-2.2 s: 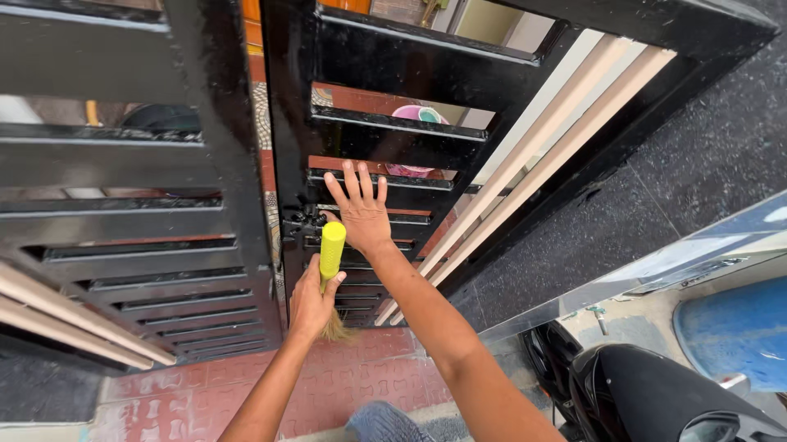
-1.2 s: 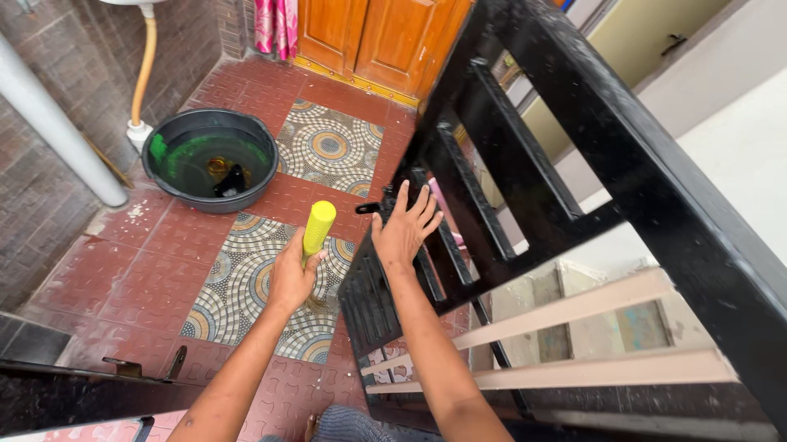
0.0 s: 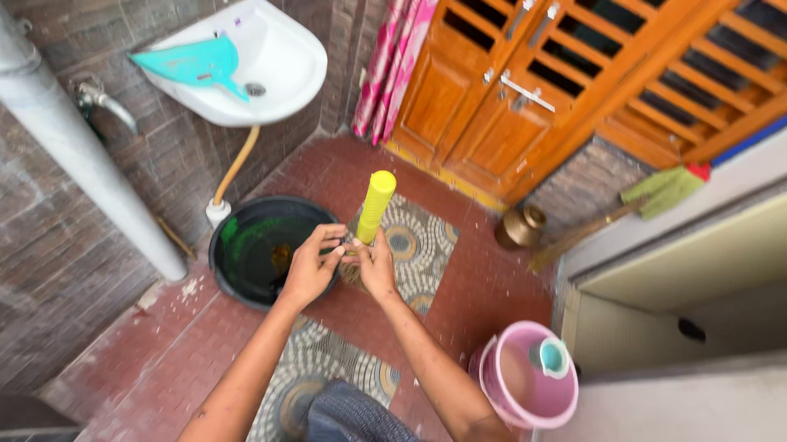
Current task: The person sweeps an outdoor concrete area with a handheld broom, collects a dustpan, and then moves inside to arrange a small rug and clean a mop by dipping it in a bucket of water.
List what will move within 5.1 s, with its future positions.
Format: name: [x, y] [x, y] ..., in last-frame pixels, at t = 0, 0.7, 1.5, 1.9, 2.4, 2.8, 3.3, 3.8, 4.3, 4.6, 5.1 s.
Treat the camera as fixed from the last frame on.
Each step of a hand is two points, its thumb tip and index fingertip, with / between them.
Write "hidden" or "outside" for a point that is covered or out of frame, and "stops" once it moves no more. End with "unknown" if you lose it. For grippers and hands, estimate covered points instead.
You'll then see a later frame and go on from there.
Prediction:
grass broom with yellow handle: [368, 231] [338, 100] [297, 24] [276, 7] outside [285, 33] [285, 33] hidden hidden hidden hidden
turquoise dustpan: [197, 64] [197, 64] [185, 51] [168, 42] [135, 99] [107, 257] outside outside outside hidden hidden
left hand: [339, 251]/[342, 227] [254, 109]/[250, 117] [202, 81]/[214, 85] [189, 80]/[202, 81] [177, 143]/[189, 138] [180, 292]/[189, 278] outside outside outside outside unknown
right hand: [357, 240]/[362, 223] [328, 131]/[328, 126] [274, 85]/[277, 79] [231, 88]/[234, 75] [198, 139]/[197, 131] [139, 230]/[124, 228] outside outside outside outside unknown

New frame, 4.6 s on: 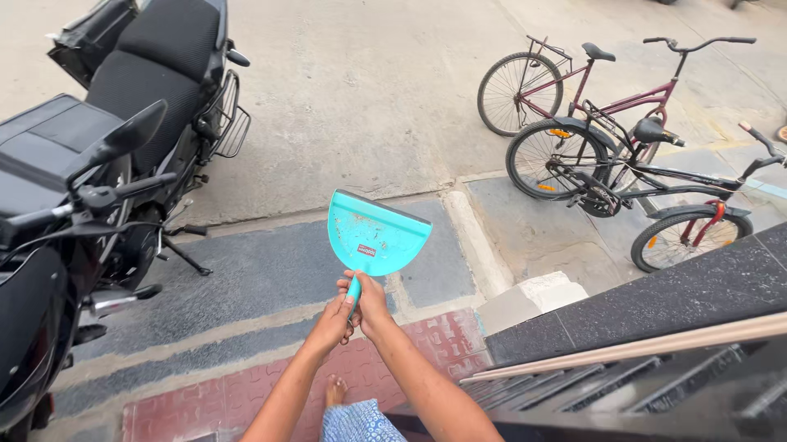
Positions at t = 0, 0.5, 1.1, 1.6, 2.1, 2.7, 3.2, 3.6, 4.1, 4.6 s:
turquoise dustpan: [375, 236] [362, 118] [359, 39] outside outside outside outside outside outside outside
left hand: [350, 296]/[358, 308] [351, 173]/[354, 186] [343, 74]/[342, 74] [335, 7]/[328, 7] outside outside outside outside outside outside
right hand: [360, 272]/[346, 274] [357, 154]/[347, 160] [364, 71]/[355, 78] [336, 5]/[330, 12] outside outside outside outside outside outside

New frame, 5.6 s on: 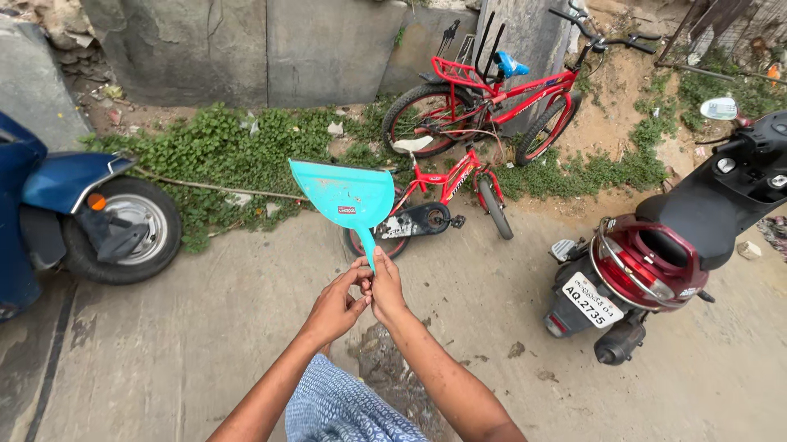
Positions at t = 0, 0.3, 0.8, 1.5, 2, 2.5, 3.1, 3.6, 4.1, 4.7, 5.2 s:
turquoise dustpan: [346, 196] [341, 109] [343, 27] outside outside outside outside outside [373, 10] [432, 237] outside
left hand: [367, 302]/[366, 274] [349, 187]/[350, 167] [325, 70]/[331, 54] outside outside outside outside outside [348, 28]/[357, 27] [383, 259]/[393, 266] outside
right hand: [377, 252]/[360, 265] [362, 159]/[352, 165] [352, 66]/[347, 67] [382, 13]/[380, 14] outside outside outside outside [374, 41]/[375, 44] [387, 265]/[394, 264] outside

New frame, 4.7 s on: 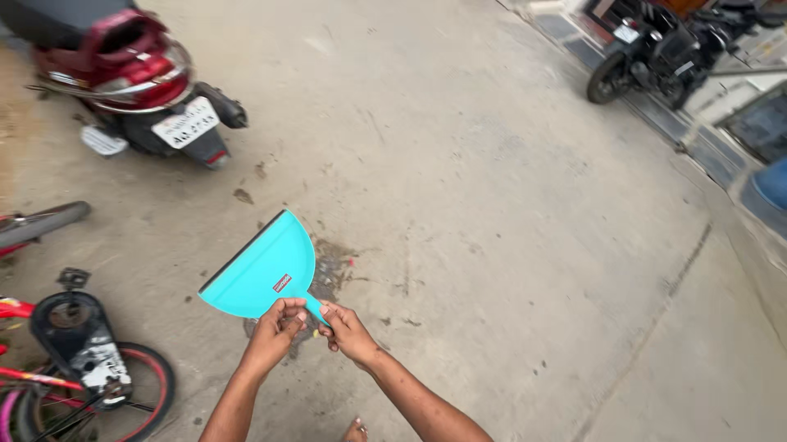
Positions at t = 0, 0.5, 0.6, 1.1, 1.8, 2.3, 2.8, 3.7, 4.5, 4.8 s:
turquoise dustpan: [264, 270] [500, 194] [517, 183] [611, 132] [600, 64] [616, 23] outside outside outside outside
left hand: [302, 318]/[302, 306] [506, 244]/[506, 236] [522, 230]/[522, 222] [601, 169]/[595, 167] [603, 88]/[598, 89] [613, 44]/[609, 44] [614, 10]/[609, 9] outside outside outside
right hand: [320, 307]/[305, 305] [512, 237]/[502, 232] [528, 222]/[518, 218] [614, 160]/[605, 159] [608, 82]/[600, 82] [619, 36]/[611, 38] [617, 4]/[611, 7] outside outside outside

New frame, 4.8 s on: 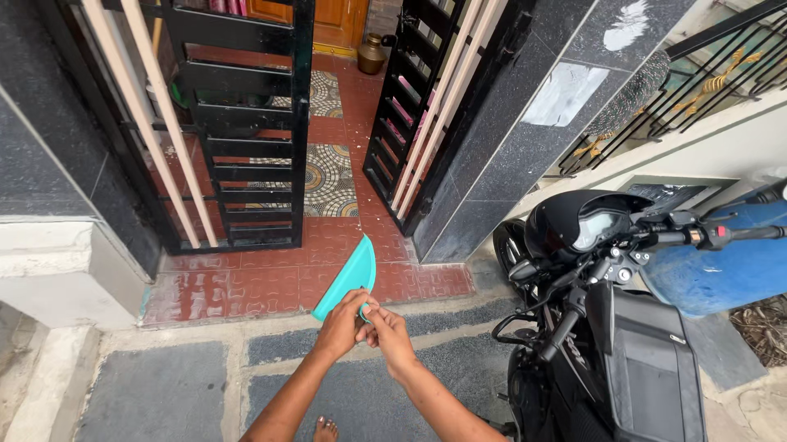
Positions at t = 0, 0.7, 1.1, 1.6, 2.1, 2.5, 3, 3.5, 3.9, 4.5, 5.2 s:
turquoise dustpan: [349, 280] [348, 114] [336, 81] [304, 58] [295, 89] [314, 47] outside outside outside [333, 6] outside
black slatted metal gate leaf: [433, 104] [433, 104] [433, 104] [433, 104] [433, 104] [433, 104] [481, 64] [498, 79] [483, 81] [422, 9] outside
black slatted metal gate leaf: [203, 123] [203, 123] [203, 123] [238, 14] [216, 23] [216, 23] hidden hidden hidden hidden hidden
left hand: [361, 315]/[373, 299] [354, 134]/[354, 119] [349, 98]/[342, 87] [328, 71]/[320, 65] [318, 79]/[308, 76] [331, 46]/[323, 39] [367, 1]/outside outside [365, 1]/outside [342, 6]/[345, 4] outside
right hand: [367, 307]/[360, 314] [352, 103]/[353, 103] [321, 41]/[311, 26] [318, 56]/[303, 55] [314, 34]/[297, 27] [331, 16]/[320, 12] [387, 30]/[392, 30] [397, 51]/[403, 51] [387, 56]/[392, 61] [355, 25]/[381, 21] [307, 1]/outside

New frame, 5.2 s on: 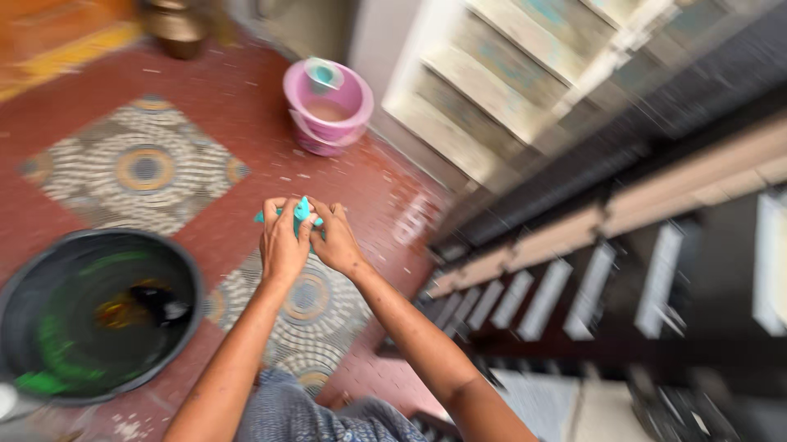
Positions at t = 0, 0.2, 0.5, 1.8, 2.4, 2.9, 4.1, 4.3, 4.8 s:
turquoise dustpan: [290, 217] [163, 215] [4, 221] outside outside outside outside outside outside
left hand: [315, 216]/[305, 205] [208, 197]/[198, 187] [38, 223]/outside [45, 308]/[1, 327] outside unknown
right hand: [315, 229]/[311, 197] [213, 219]/[208, 208] [77, 208]/[51, 203] outside outside outside outside outside outside

